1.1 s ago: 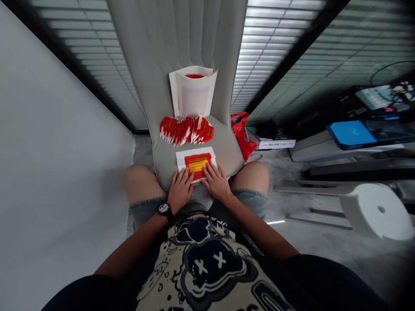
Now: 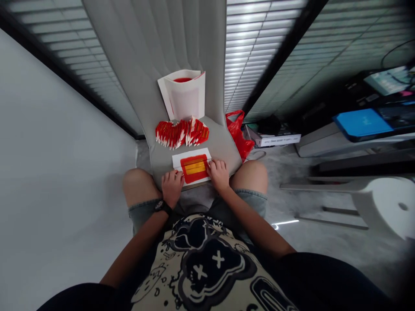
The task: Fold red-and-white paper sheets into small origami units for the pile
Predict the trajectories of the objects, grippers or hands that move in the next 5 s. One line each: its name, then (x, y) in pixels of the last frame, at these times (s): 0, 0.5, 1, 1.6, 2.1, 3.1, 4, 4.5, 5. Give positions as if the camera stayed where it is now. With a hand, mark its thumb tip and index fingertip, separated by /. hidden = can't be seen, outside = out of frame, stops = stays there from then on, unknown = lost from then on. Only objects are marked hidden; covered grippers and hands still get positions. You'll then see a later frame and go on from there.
left hand: (182, 177)/(182, 173) (184, 178)/(186, 170) (187, 177)/(189, 171) (190, 178)/(194, 171) (188, 179)/(193, 170) (192, 179)/(189, 166) (190, 179)/(192, 168) (193, 179)/(196, 172) (194, 179)/(196, 169)
right hand: (208, 167)/(207, 161) (206, 170)/(203, 165) (205, 171)/(201, 165) (202, 174)/(202, 165) (201, 169)/(200, 164) (196, 175)/(197, 161) (201, 175)/(203, 163) (218, 170)/(217, 166) (212, 164)/(215, 169)

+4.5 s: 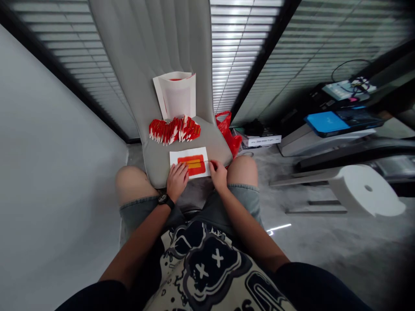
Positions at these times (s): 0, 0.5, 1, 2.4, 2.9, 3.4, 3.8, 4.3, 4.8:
red-and-white paper sheet with gold center: (189, 163) (189, 164) (190, 165) (193, 139) (181, 165) stops
left hand: (187, 173)/(190, 166) (187, 173)/(190, 163) (188, 175)/(192, 164) (165, 169)/(168, 164) (168, 169)/(172, 162) (186, 174)/(187, 166) (185, 169)/(185, 165) (181, 165)/(177, 157) (183, 167)/(180, 158)
right hand: (211, 162)/(210, 161) (205, 158)/(208, 163) (208, 162)/(210, 165) (215, 151)/(212, 148) (196, 178)/(192, 174) (207, 181)/(204, 171) (194, 176)/(191, 170) (208, 176)/(206, 175) (195, 173)/(197, 180)

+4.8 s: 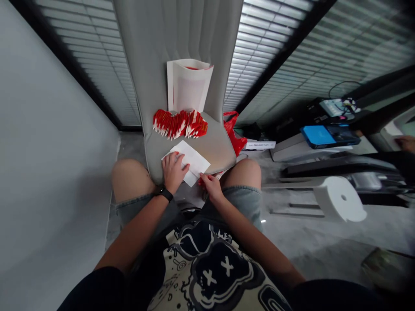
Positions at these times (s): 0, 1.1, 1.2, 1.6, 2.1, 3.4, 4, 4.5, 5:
red-and-white paper sheet with gold center: (186, 162) (197, 159) (197, 158) (196, 160) (194, 155) stops
left hand: (188, 164)/(185, 155) (192, 171)/(200, 164) (193, 172)/(201, 166) (201, 175)/(201, 166) (196, 175)/(199, 164) (196, 169)/(196, 169) (194, 164)/(192, 162) (197, 173)/(198, 166) (195, 181)/(199, 168)
right hand: (200, 172)/(200, 178) (210, 173)/(207, 176) (210, 173)/(207, 177) (208, 176)/(209, 176) (199, 181)/(195, 167) (199, 169)/(197, 168) (197, 164)/(197, 163) (204, 167)/(202, 166) (202, 177)/(198, 166)

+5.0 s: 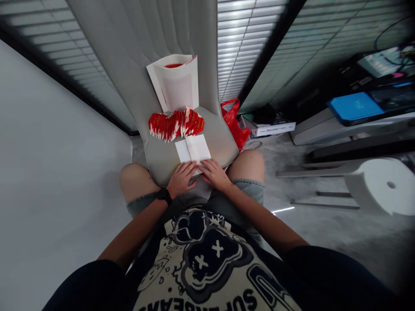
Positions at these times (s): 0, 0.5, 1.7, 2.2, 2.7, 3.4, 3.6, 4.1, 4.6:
left hand: (195, 181)/(198, 168) (197, 184)/(198, 169) (194, 167)/(193, 166) (197, 170)/(192, 166) (197, 169)/(193, 169) (198, 179)/(200, 170) (200, 185)/(201, 171) (191, 180)/(188, 167) (191, 168)/(200, 165)
right hand: (203, 176)/(197, 166) (201, 178)/(195, 173) (196, 164)/(193, 163) (196, 162)/(194, 162) (197, 164)/(195, 163) (195, 163)/(194, 161) (195, 163)/(193, 161) (196, 163)/(194, 162) (206, 174)/(199, 166)

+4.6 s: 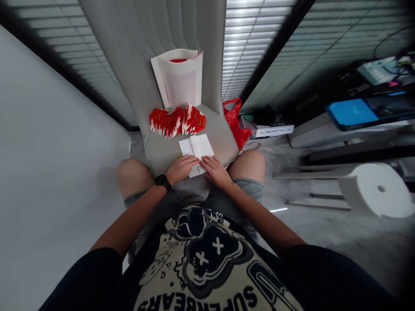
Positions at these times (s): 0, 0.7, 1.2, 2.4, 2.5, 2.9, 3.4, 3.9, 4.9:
left hand: (191, 166)/(200, 163) (198, 175)/(200, 168) (197, 165)/(197, 163) (199, 178)/(201, 165) (199, 178)/(202, 165) (198, 178)/(202, 165) (198, 180)/(202, 165) (203, 183)/(202, 165) (202, 178)/(203, 166)
right hand: (206, 172)/(199, 164) (203, 170)/(199, 167) (210, 168)/(206, 164) (205, 160)/(208, 152) (205, 161)/(208, 151) (205, 162)/(209, 152) (205, 163)/(204, 154) (201, 175)/(202, 162) (205, 175)/(203, 164)

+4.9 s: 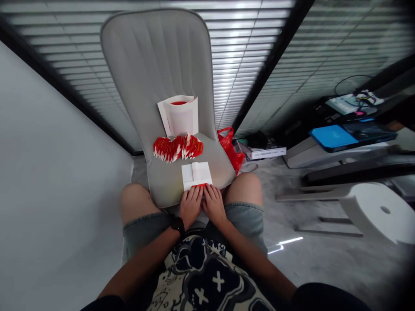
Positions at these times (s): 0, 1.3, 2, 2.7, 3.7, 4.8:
left hand: (201, 202)/(202, 190) (200, 205)/(203, 192) (201, 207)/(204, 192) (200, 202)/(203, 188) (194, 203)/(201, 186) (176, 199)/(177, 191)
right hand: (204, 199)/(202, 187) (205, 203)/(202, 189) (204, 202)/(203, 189) (204, 200)/(202, 189) (206, 182)/(204, 176) (207, 189)/(205, 193)

